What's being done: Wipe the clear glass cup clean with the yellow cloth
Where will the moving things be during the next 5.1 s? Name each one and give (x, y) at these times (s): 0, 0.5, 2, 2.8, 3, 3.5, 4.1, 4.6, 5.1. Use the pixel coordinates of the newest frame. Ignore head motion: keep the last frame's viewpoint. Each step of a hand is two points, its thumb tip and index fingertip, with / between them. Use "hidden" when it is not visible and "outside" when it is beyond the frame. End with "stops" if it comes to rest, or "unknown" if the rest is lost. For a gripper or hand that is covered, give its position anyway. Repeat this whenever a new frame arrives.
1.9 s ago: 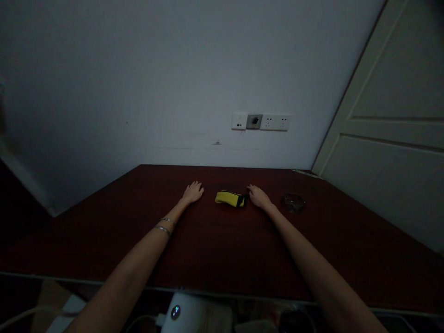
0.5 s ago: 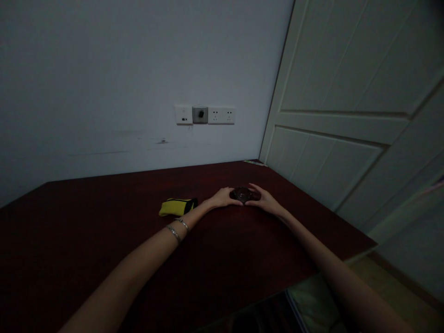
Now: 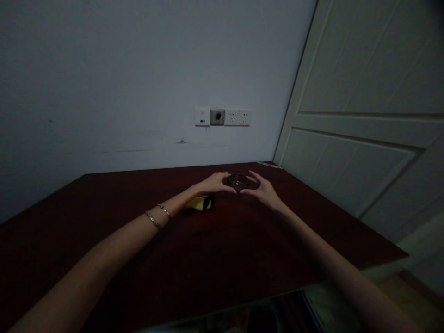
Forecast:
clear glass cup: (239, 182) (144, 196) (107, 219) (101, 222) stops
yellow cloth with black trim: (200, 203) (200, 203) (200, 203) (200, 203) (186, 207) (160, 216) (108, 246) (109, 242) (117, 224)
left hand: (236, 194)/(237, 178) (137, 209)/(147, 188) (103, 232)/(116, 211) (90, 227)/(96, 197) (91, 221)/(101, 197) (106, 225)/(119, 208) (48, 285)/(70, 279) (55, 260)/(61, 256) (73, 240)/(73, 239)
right hand: (241, 191)/(248, 170) (143, 206)/(156, 179) (105, 230)/(123, 202) (163, 211)/(158, 202) (181, 215)/(176, 204) (154, 203)/(152, 203) (123, 230)/(123, 228) (131, 237)/(131, 230) (135, 210)/(136, 211)

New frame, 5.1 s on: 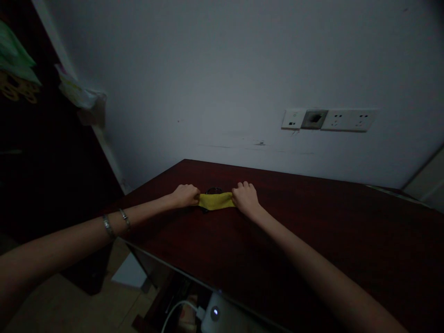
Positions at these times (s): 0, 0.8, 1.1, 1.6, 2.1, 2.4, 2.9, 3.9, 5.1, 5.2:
clear glass cup: (214, 191) (215, 191) (215, 191) (230, 188) (295, 202) (303, 207) (304, 207) (312, 212) stops
yellow cloth with black trim: (216, 201) (216, 201) (215, 200) (230, 198) (296, 215) (304, 219) (302, 219) (304, 219) (370, 194) (374, 199)
left hand: (198, 201)/(196, 201) (207, 188)/(208, 189) (205, 186)/(211, 190) (221, 181)/(226, 186) (281, 192)/(285, 197) (287, 197)/(290, 202) (288, 197)/(290, 202) unknown
right hand: (235, 195)/(233, 196) (228, 182)/(226, 181) (221, 182)/(221, 183) (241, 181)/(234, 181) (307, 194)/(294, 191) (312, 197)/(298, 196) (309, 198)/(296, 198) (311, 224)/(305, 215) (351, 191)/(351, 179) (352, 195)/(348, 187)

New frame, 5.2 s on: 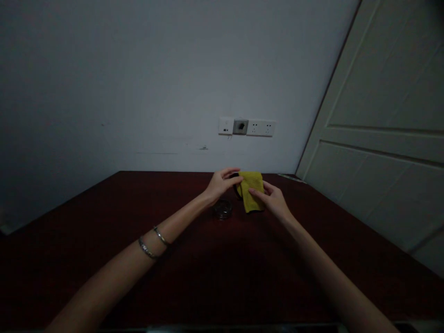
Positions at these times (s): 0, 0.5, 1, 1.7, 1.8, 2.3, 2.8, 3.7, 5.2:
clear glass cup: (222, 210) (222, 208) (222, 207) (227, 192) (228, 193) (223, 189) (221, 185) (221, 189) (216, 192)
yellow cloth with black trim: (252, 191) (264, 200) (254, 201) (238, 181) (238, 182) (231, 180) (230, 180) (228, 191) (225, 185)
left hand: (242, 179)/(240, 171) (226, 220)/(218, 196) (228, 219)/(220, 200) (234, 205)/(232, 183) (235, 207)/(232, 182) (229, 204)/(225, 184) (225, 198)/(221, 179) (228, 201)/(222, 180) (215, 180)/(224, 187)
right hand: (249, 188)/(250, 181) (262, 195)/(262, 194) (251, 198)/(251, 195) (243, 190)/(232, 188) (244, 194)/(233, 194) (235, 194)/(225, 197) (228, 192)/(221, 190) (226, 191)/(225, 190) (231, 197)/(221, 195)

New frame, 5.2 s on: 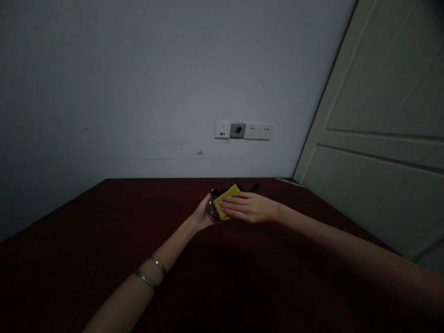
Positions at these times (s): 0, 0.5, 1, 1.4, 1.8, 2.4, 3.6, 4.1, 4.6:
clear glass cup: (216, 207) (215, 209) (210, 197) (211, 198) (209, 199) (213, 205) (215, 202) (212, 197) (209, 197)
yellow cloth with black trim: (228, 201) (224, 198) (223, 194) (212, 201) (215, 209) (222, 186) (229, 197) (217, 200) (225, 200)
left hand: (214, 191)/(225, 199) (216, 194)/(221, 205) (206, 185)/(212, 189) (206, 185)/(209, 191) (205, 186)/(209, 193) (214, 188)/(223, 202) (216, 189)/(221, 198) (207, 185)/(210, 190) (209, 184)/(218, 191)
right hand: (234, 215)/(223, 212) (228, 212)/(216, 212) (222, 209)/(212, 201) (220, 216)/(214, 211) (213, 206)/(212, 207) (234, 193)/(221, 183) (234, 210)/(219, 205) (224, 213)/(212, 208) (232, 204)/(220, 190)

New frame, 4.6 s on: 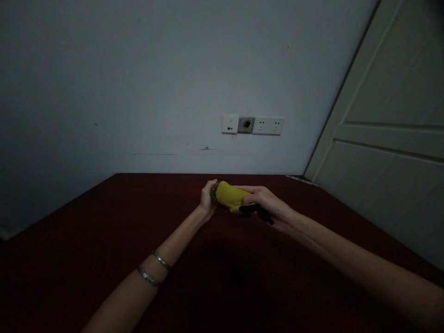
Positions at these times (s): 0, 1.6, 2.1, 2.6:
clear glass cup: (216, 194) (216, 195) (214, 190) (217, 176)
yellow cloth with black trim: (234, 198) (221, 200) (242, 173) (252, 160)
left hand: (217, 181)/(226, 188) (213, 183)/(220, 190) (208, 180)/(223, 183) (212, 170)/(226, 169)
right hand: (242, 203)/(228, 187) (230, 206)/(216, 203) (247, 171)/(236, 165) (256, 159)/(254, 153)

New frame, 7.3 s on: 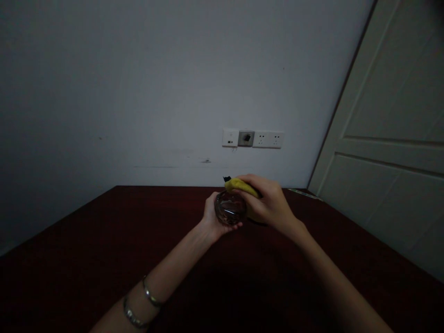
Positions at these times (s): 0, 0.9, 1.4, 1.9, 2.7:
yellow cloth with black trim: (240, 186) (235, 190) (231, 196) (242, 193) (249, 199)
right hand: (237, 190)/(232, 183) (231, 194)/(225, 186) (226, 198)/(221, 196) (236, 196)/(230, 191) (239, 203)/(235, 200)

